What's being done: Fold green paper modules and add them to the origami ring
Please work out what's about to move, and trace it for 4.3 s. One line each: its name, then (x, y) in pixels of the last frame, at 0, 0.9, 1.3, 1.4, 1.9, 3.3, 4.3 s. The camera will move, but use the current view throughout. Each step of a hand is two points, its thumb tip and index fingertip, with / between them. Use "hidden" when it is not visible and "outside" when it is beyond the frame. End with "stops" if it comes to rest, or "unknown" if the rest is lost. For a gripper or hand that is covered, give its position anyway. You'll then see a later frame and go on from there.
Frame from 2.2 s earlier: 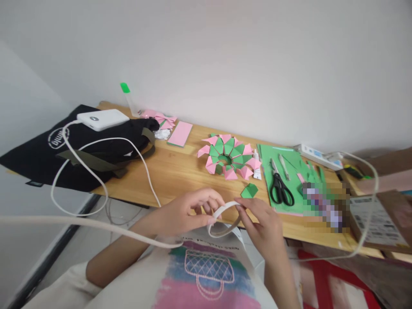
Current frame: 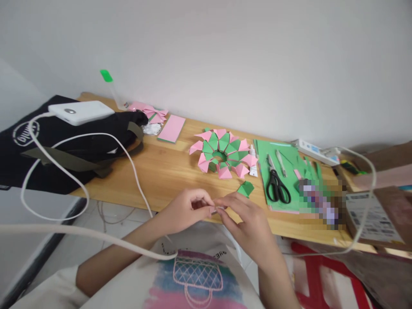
thin white tape roll: (218, 210) (212, 205) (215, 208) (215, 207) (214, 211) (222, 207) (225, 206)
left hand: (216, 209)/(213, 213) (214, 206)/(215, 203) (215, 207)/(217, 202) (216, 206)/(218, 199) (216, 208)/(218, 197) (220, 208)/(224, 200) (224, 207)/(223, 202)
right hand: (220, 207)/(212, 204) (217, 207)/(214, 210) (218, 208)/(214, 207) (218, 208)/(214, 202) (221, 209)/(217, 211) (228, 210)/(235, 192) (327, 225)/(332, 220)

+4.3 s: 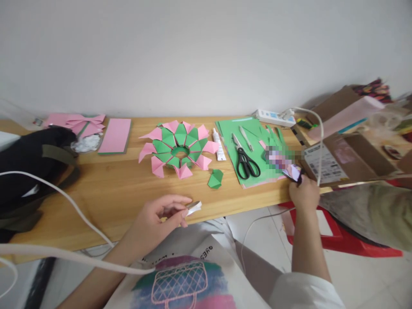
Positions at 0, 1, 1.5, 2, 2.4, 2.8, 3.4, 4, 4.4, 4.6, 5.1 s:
right hand: (295, 183)/(298, 176) (294, 182)/(304, 173) (294, 182)/(299, 176) (294, 182)/(299, 173) (294, 182)/(299, 171) (293, 182)/(296, 169) (286, 174)/(291, 162) (287, 176)/(292, 162) (286, 176)/(292, 163) (291, 179)/(301, 174) (291, 179)/(296, 174)

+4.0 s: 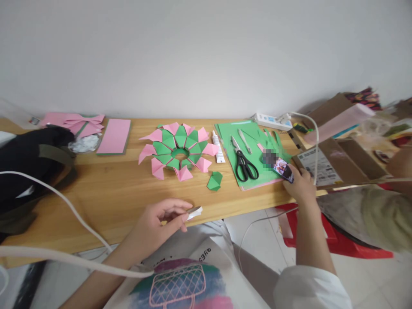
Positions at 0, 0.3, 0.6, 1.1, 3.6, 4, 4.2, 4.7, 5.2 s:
thin white tape roll: (192, 213) (192, 212) (192, 212) (192, 213) (187, 210) (144, 177) (120, 158) (110, 161) (119, 154)
left hand: (187, 215)/(189, 209) (187, 215)/(189, 209) (187, 215)/(189, 209) (188, 215)/(190, 209) (183, 210)/(186, 206) (132, 172)/(126, 170) (97, 151)/(89, 152) (109, 160)/(95, 157) (130, 166)/(129, 161)
right hand: (284, 179)/(289, 165) (283, 179)/(289, 166) (288, 182)/(298, 176) (289, 182)/(293, 177) (274, 167)/(292, 157) (276, 181)/(297, 181) (277, 180)/(293, 183) (279, 183)/(288, 180) (279, 184)/(288, 180)

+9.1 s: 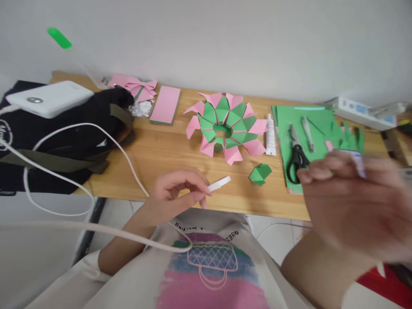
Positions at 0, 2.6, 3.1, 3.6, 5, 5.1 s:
thin white tape roll: (216, 185) (200, 166) (209, 184) (222, 212) stops
left hand: (206, 194)/(213, 196) (197, 177)/(198, 171) (191, 186)/(188, 185) (214, 195)/(217, 190) (225, 200)/(230, 186) (225, 199)/(229, 185)

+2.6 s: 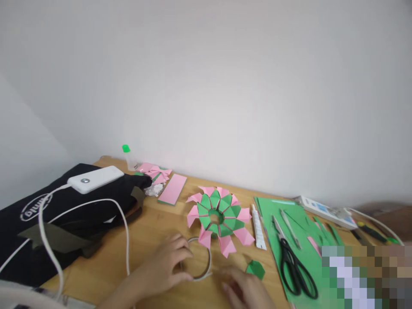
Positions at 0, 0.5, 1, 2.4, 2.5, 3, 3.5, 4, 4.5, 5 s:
thin white tape roll: (195, 258) (205, 276) (214, 293) outside outside outside (179, 290) (163, 221) (153, 214) (154, 221)
folded green paper module: (256, 270) (256, 270) (256, 270) (256, 270) (256, 270) (256, 270) (256, 270) (256, 270) (254, 277) outside
left hand: (188, 272)/(190, 264) (188, 284)/(183, 284) (209, 293)/(210, 291) outside/(222, 290) outside/(221, 288) outside/(227, 277) (180, 265)/(184, 246) (171, 220)/(172, 210) (173, 223)/(170, 209) (204, 289)/outside

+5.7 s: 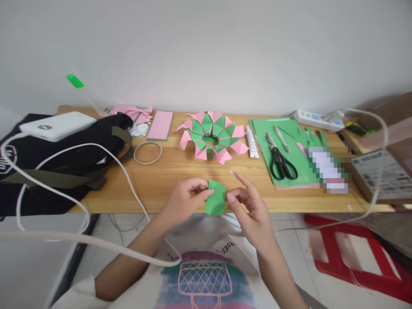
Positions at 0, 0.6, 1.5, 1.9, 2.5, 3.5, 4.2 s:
folded green paper module: (216, 197) (210, 215) (206, 231) (209, 225) (216, 213) (210, 186) (206, 186)
left hand: (212, 191)/(210, 194) (219, 206)/(213, 209) (214, 209)/(219, 212) (214, 205)/(220, 204) (213, 218)/(215, 215) (217, 198)/(214, 191) (222, 201)/(214, 190)
right hand: (229, 196)/(233, 173) (228, 212)/(240, 182) (230, 208)/(237, 183) (228, 205)/(237, 180) (228, 199)/(235, 177) (222, 198)/(231, 175) (222, 184)/(233, 165)

